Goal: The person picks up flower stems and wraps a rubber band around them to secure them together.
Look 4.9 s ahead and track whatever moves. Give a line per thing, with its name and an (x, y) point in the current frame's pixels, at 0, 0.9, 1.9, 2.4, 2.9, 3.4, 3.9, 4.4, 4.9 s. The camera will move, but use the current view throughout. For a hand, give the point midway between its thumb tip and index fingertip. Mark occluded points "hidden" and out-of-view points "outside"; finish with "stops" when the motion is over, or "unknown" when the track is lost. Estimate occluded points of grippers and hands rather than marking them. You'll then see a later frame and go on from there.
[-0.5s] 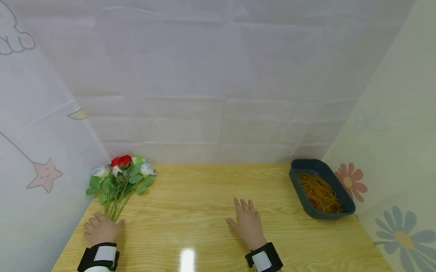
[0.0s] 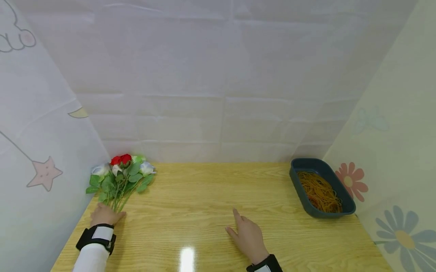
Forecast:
bunch of artificial roses: (116, 193) (118, 189) (120, 162) (118, 151) (107, 175) (151, 183) (171, 191) (174, 192) (173, 193)
left hand: (115, 209) (117, 207) (122, 189) (141, 177) (159, 185) (194, 202) (206, 210) (208, 212) (202, 207)
right hand: (234, 222) (236, 226) (236, 238) (235, 237) (236, 232) (226, 226) (220, 236) (223, 247) (222, 252)

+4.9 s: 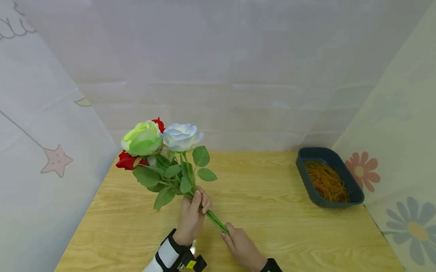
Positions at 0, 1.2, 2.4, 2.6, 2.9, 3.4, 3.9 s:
bunch of artificial roses: (178, 180) (174, 173) stops
yellow rubber band: hidden hidden hidden hidden hidden (336, 166) (272, 203)
left hand: (206, 193) (188, 186) stops
right hand: (226, 237) (279, 201) (356, 182) (359, 186) unknown

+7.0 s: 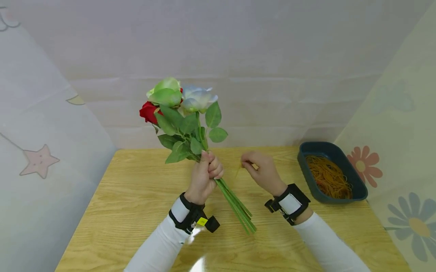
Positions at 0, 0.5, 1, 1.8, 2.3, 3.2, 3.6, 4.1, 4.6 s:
bunch of artificial roses: (195, 147) (188, 148) (182, 149) (197, 159) (186, 157) (177, 155) (196, 154) (195, 155) (188, 154)
yellow rubber band: (236, 177) (231, 186) (226, 193) (234, 198) (231, 195) (221, 193) (225, 203) (223, 206) (221, 206)
left hand: (208, 158) (203, 154) (201, 157) (207, 171) (199, 166) (199, 164) (208, 169) (203, 164) (197, 160)
right hand: (246, 164) (238, 189) (229, 212) (255, 183) (250, 184) (223, 223) (245, 209) (249, 202) (246, 217)

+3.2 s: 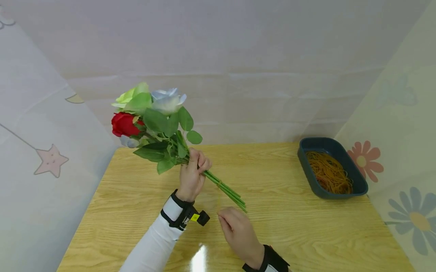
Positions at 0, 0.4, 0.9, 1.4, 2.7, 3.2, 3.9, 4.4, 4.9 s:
bunch of artificial roses: (176, 150) (194, 148) (193, 149) (186, 149) (200, 150) (214, 158) (219, 161) (215, 159) (214, 158)
yellow rubber band: (219, 188) (224, 197) (222, 200) (220, 200) (224, 203) (228, 208) (224, 209) (224, 211) (221, 215)
left hand: (198, 159) (206, 163) (202, 158) (195, 154) (209, 160) (222, 168) (231, 174) (227, 172) (225, 172)
right hand: (222, 217) (243, 203) (248, 196) (245, 211) (240, 196) (241, 190) (238, 185) (236, 188) (235, 198)

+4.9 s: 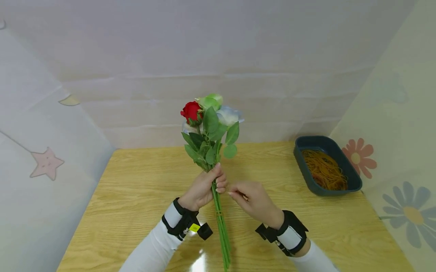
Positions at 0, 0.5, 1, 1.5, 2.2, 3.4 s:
bunch of artificial roses: (211, 157) (213, 156) (224, 164) (221, 163) (265, 145) (284, 158)
left hand: (223, 170) (226, 170) (237, 176) (239, 176) (199, 167) (152, 184)
right hand: (233, 196) (231, 202) (227, 212) (232, 213) (268, 189) (297, 192)

